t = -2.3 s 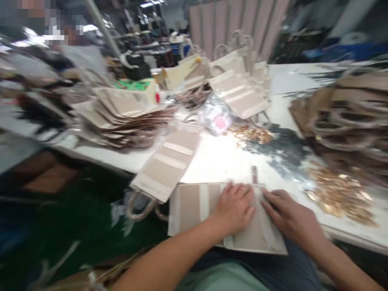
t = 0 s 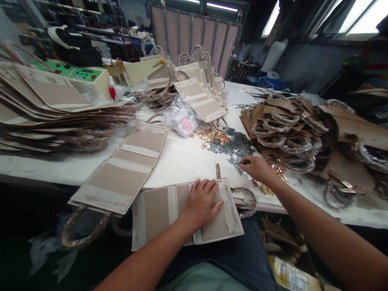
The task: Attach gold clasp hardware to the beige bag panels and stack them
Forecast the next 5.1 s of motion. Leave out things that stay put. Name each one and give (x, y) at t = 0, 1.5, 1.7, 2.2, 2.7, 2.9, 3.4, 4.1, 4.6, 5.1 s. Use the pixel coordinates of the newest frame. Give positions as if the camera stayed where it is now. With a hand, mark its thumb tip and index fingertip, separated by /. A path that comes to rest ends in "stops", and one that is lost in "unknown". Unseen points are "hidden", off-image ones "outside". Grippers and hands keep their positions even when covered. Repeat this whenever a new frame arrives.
hand tool with wrapped handle: hidden (231, 176) (226, 153) (235, 173) (248, 204) (243, 211) (237, 211) (240, 210) (248, 207) (241, 204)
small gray metal backing plate: (238, 165) (220, 183) (221, 184) (223, 185) (224, 186) (225, 190) stops
small gray metal backing plate: hidden hidden hidden (215, 151) (234, 198) (233, 203) (229, 204) (229, 203) (233, 203) (228, 202)
left hand: (221, 202)/(221, 185) (220, 187)/(221, 187) (219, 188)/(220, 187) (220, 188)/(221, 187) (224, 190)/(222, 186) (226, 197)/(223, 186) stops
right hand: (240, 166)/(239, 167) (224, 178)/(225, 181) (221, 157)/(221, 157) (217, 153)/(217, 152) (240, 202)/(232, 198) (236, 208)/(232, 207) (232, 207)/(233, 210) (233, 207)/(232, 210) (237, 207)/(234, 200) (230, 204)/(227, 202)

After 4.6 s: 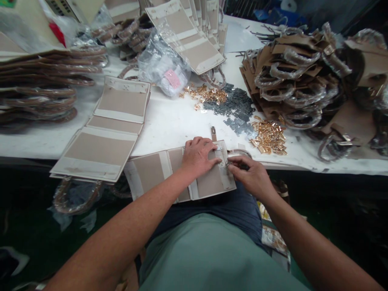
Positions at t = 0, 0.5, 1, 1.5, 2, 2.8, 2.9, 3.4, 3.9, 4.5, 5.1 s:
hand tool with wrapped handle: (241, 166) (235, 164) (231, 163) (231, 165) (235, 169) (232, 169) (232, 168) (241, 137) (233, 131) (215, 138) (226, 138)
right hand: (230, 166)/(227, 161) (223, 165)/(221, 164) (222, 164)/(220, 162) (224, 164)/(219, 161) (226, 169)/(224, 167) (226, 168)/(222, 163) (226, 168)/(221, 163) (264, 109)/(257, 123) (223, 119)/(228, 137) (197, 135)/(211, 149) (228, 117)/(234, 135)

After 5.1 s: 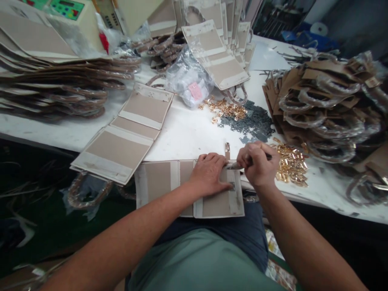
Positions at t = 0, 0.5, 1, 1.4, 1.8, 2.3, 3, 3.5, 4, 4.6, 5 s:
hand tool with wrapped handle: (246, 162) (244, 160) (243, 182) (242, 180) (244, 179) (275, 182) (254, 175) (246, 179) (237, 176) (247, 180) (267, 186)
left hand: (232, 187)/(228, 164) (233, 186)/(227, 166) (231, 185)/(228, 162) (229, 216)/(232, 189) (222, 214)/(234, 191) (223, 212)/(235, 189) (223, 212)/(234, 189) (224, 212)/(234, 189) (223, 213)/(233, 190) (223, 214)/(234, 191) (225, 214)/(234, 193)
right hand: (251, 142)/(255, 161) (242, 148)/(245, 165) (235, 182)/(232, 180) (234, 181)/(231, 180) (235, 181)/(232, 181) (259, 163)/(257, 168) (282, 157)/(274, 167) (261, 161)/(258, 175) (224, 165)/(228, 180) (256, 161)/(256, 177) (268, 169)/(267, 186)

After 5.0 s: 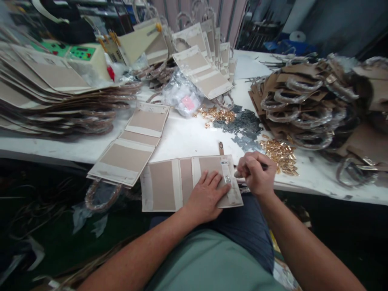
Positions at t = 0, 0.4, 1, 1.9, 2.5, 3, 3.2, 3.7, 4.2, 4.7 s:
beige and brown bag panel with handles: (191, 183) (179, 190) (205, 243) (231, 171) (212, 174) (207, 168) stops
hand tool with wrapped handle: (249, 170) (300, 214) (308, 172) (282, 165) (259, 151) (212, 124) (205, 127) (203, 131) stops
left hand: (223, 205)/(230, 185) (220, 196)/(230, 180) (162, 212)/(172, 161) unknown
right hand: (247, 156)/(249, 170) (319, 188)/(309, 207) (260, 179)/(272, 117) (283, 128)/(265, 122) (271, 112)/(263, 129) (211, 98)/(212, 107) (199, 104)/(201, 112) (198, 111)/(200, 117) (196, 109)/(199, 118) (195, 109)/(199, 119)

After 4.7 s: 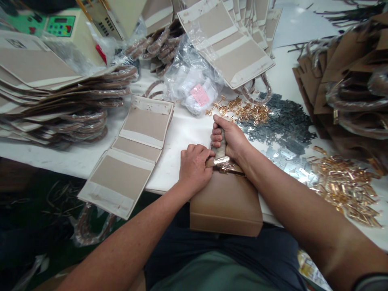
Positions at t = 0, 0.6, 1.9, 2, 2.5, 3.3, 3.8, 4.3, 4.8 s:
beige and brown bag panel with handles: (225, 200) (225, 201) (224, 201) (224, 202) (224, 203) (226, 215) (249, 256) outside hidden
hand tool with wrapped handle: (221, 145) (221, 146) (220, 146) (220, 146) (220, 147) (248, 174) (343, 255) outside hidden
left hand: (210, 161)/(213, 159) (212, 159)/(214, 157) (212, 160)/(214, 158) (212, 160)/(214, 158) (210, 161)/(214, 157) (206, 160)/(212, 150) (194, 193)/(204, 171) (205, 224)/(217, 190) unknown
right hand: (211, 113)/(217, 126) (211, 113)/(217, 126) (213, 110)/(221, 126) (213, 110)/(220, 127) (211, 112)/(219, 127) (238, 179)/(236, 168) (321, 235)/(301, 210) outside/(373, 266) unknown

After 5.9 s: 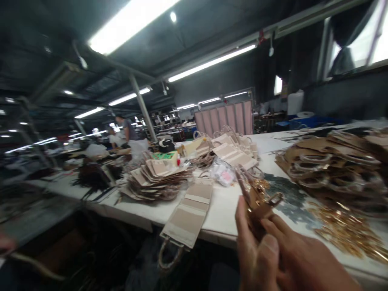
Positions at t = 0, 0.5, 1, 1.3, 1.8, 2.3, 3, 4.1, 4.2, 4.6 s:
beige and brown bag panel with handles: (259, 218) (264, 219) (332, 280) (327, 289) (307, 253) (316, 256) (316, 250) (314, 253) (314, 256) (322, 264)
hand tool with wrapped handle: hidden hidden hidden (295, 230) (273, 211) (292, 204) (270, 216) (259, 217) (262, 216) (270, 217)
small gray metal backing plate: hidden hidden (276, 238) (277, 264) (264, 240) (266, 241) (266, 237) (267, 242) stops
left hand: (262, 234)/(239, 195) (287, 254)/(245, 188) (246, 232)/(241, 204) (276, 275)/(282, 270) (264, 244)/(268, 246) (268, 242)/(269, 247) (267, 237)/(268, 244) (268, 241)/(270, 245) stops

